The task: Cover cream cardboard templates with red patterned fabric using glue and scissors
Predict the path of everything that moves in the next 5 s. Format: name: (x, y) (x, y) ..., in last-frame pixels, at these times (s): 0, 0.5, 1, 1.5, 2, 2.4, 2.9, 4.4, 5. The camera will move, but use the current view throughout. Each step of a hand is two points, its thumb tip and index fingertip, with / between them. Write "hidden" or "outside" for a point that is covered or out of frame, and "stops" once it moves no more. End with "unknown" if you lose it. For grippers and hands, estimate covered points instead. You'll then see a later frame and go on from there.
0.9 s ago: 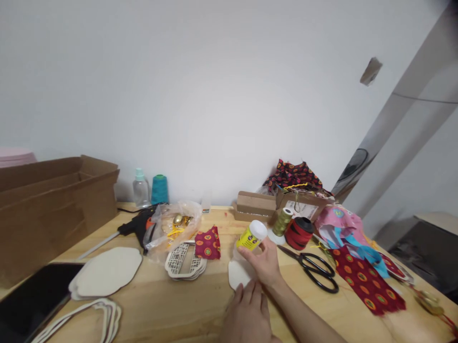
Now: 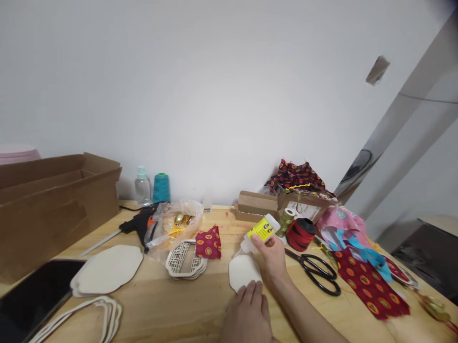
glue bottle with yellow label: (261, 232) (268, 228) (277, 234) stops
left hand: outside/(264, 293) outside/(265, 294) (272, 335)/(252, 284) stops
right hand: (252, 235)/(253, 235) (262, 228)/(260, 231) (266, 238)/(270, 236) (262, 236)/(264, 236) (262, 237)/(265, 236) (267, 235)/(268, 235) (266, 241)/(269, 240) (262, 238)/(265, 238) (264, 236)/(267, 236)

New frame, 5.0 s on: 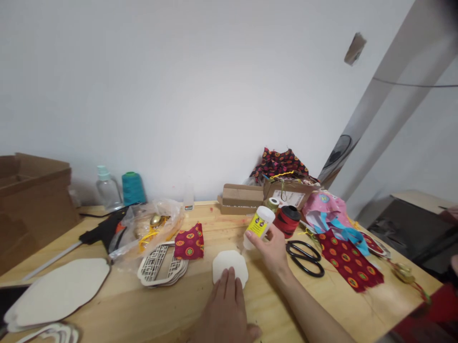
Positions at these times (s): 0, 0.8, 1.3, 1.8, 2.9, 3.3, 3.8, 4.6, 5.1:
glue bottle with yellow label: (258, 226) (257, 230) (258, 230) (276, 228) (261, 232) (261, 233) (262, 235) (269, 237) (260, 233)
left hand: (257, 325)/(239, 281) (256, 322)/(239, 280) (255, 322)/(238, 281) (221, 275)/(230, 272) (220, 271)/(225, 269) (220, 270)/(227, 268) (219, 270)/(225, 269) (219, 269)/(225, 271) (221, 275)/(228, 276)
right hand: (247, 230)/(251, 229) (247, 236)/(251, 235) (248, 239)/(251, 236) (266, 233)/(267, 229) (250, 237)/(254, 233) (250, 238)/(254, 234) (250, 241)/(254, 238) (258, 242)/(261, 241) (248, 239)/(252, 235)

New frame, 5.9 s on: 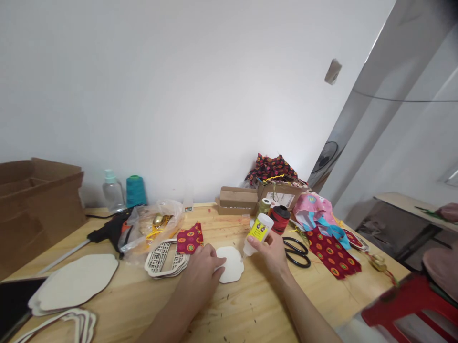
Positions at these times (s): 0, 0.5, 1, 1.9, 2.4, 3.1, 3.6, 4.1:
glue bottle with yellow label: (258, 232) (274, 234) (246, 231) (230, 236) (229, 233) (233, 238) (266, 241) (235, 246)
left hand: (220, 265)/(226, 267) (217, 255)/(221, 261) (268, 318)/(249, 276) (271, 320)/(243, 279) (269, 320)/(243, 279) (268, 326)/(243, 281) (201, 258)/(217, 261) (202, 260)/(217, 264)
right hand: (249, 238)/(251, 236) (268, 235)/(263, 233) (235, 238)/(238, 234) (219, 247)/(223, 243) (219, 242)/(224, 236) (224, 250)/(227, 243) (257, 246)/(256, 241) (221, 258)/(227, 250)

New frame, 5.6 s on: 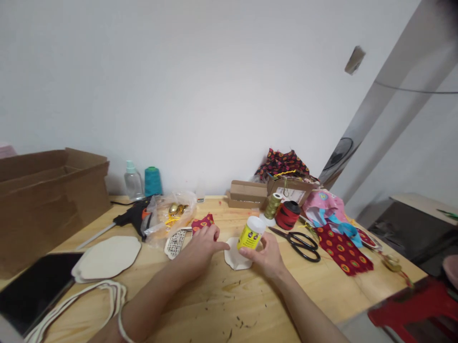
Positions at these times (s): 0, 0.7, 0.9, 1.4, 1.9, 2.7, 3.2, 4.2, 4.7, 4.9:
glue bottle with yellow label: (251, 236) (251, 236) (249, 236) (255, 235) (253, 236) (271, 231) (269, 232) (263, 238) stops
right hand: (238, 248)/(244, 244) (239, 248)/(245, 244) (240, 248)/(245, 243) (243, 247)/(248, 241) (244, 246)/(248, 240) (260, 237)/(264, 236) (260, 238)/(263, 238) (250, 248)/(254, 243) (247, 250)/(250, 244) (246, 249)/(250, 243)

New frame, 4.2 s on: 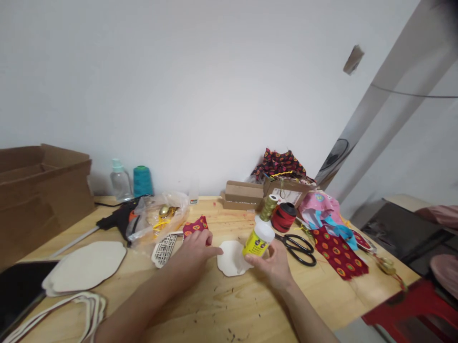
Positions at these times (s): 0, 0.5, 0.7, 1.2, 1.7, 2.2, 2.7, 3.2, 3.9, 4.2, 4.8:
glue bottle with yellow label: (258, 243) (252, 243) (254, 242) (246, 241) (245, 244) (275, 230) (283, 263) (249, 215) (245, 216) (243, 217) (265, 216)
right hand: (244, 255)/(248, 248) (241, 257)/(244, 249) (240, 255)/(244, 249) (234, 257)/(238, 247) (232, 258)/(234, 246) (267, 232)/(266, 230) (290, 260)/(277, 245) (244, 219)/(258, 201) (240, 223)/(250, 204) (236, 225)/(245, 205) (260, 218)/(277, 202)

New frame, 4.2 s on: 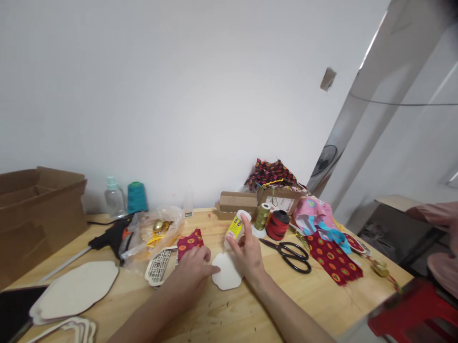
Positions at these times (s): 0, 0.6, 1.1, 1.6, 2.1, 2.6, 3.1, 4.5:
glue bottle with yellow label: (237, 228) (258, 225) (245, 250) (236, 218) stops
small red patterned fabric square: (190, 242) (190, 242) (190, 242) (190, 242) (195, 247) (216, 239) (237, 297) (229, 270)
left hand: (206, 270)/(222, 272) (206, 270)/(223, 272) (247, 273)/(244, 231) (237, 216)/(235, 209) (208, 236)/(207, 239) (204, 233)/(209, 230) (227, 289)/(220, 267) (215, 260)/(216, 251)
right hand: (230, 236)/(239, 215) (253, 228)/(269, 211) (254, 237)/(241, 240) (233, 224)/(231, 224) (242, 214)/(244, 207) (229, 225)/(217, 228) (238, 282)/(239, 281) (233, 258)/(235, 251)

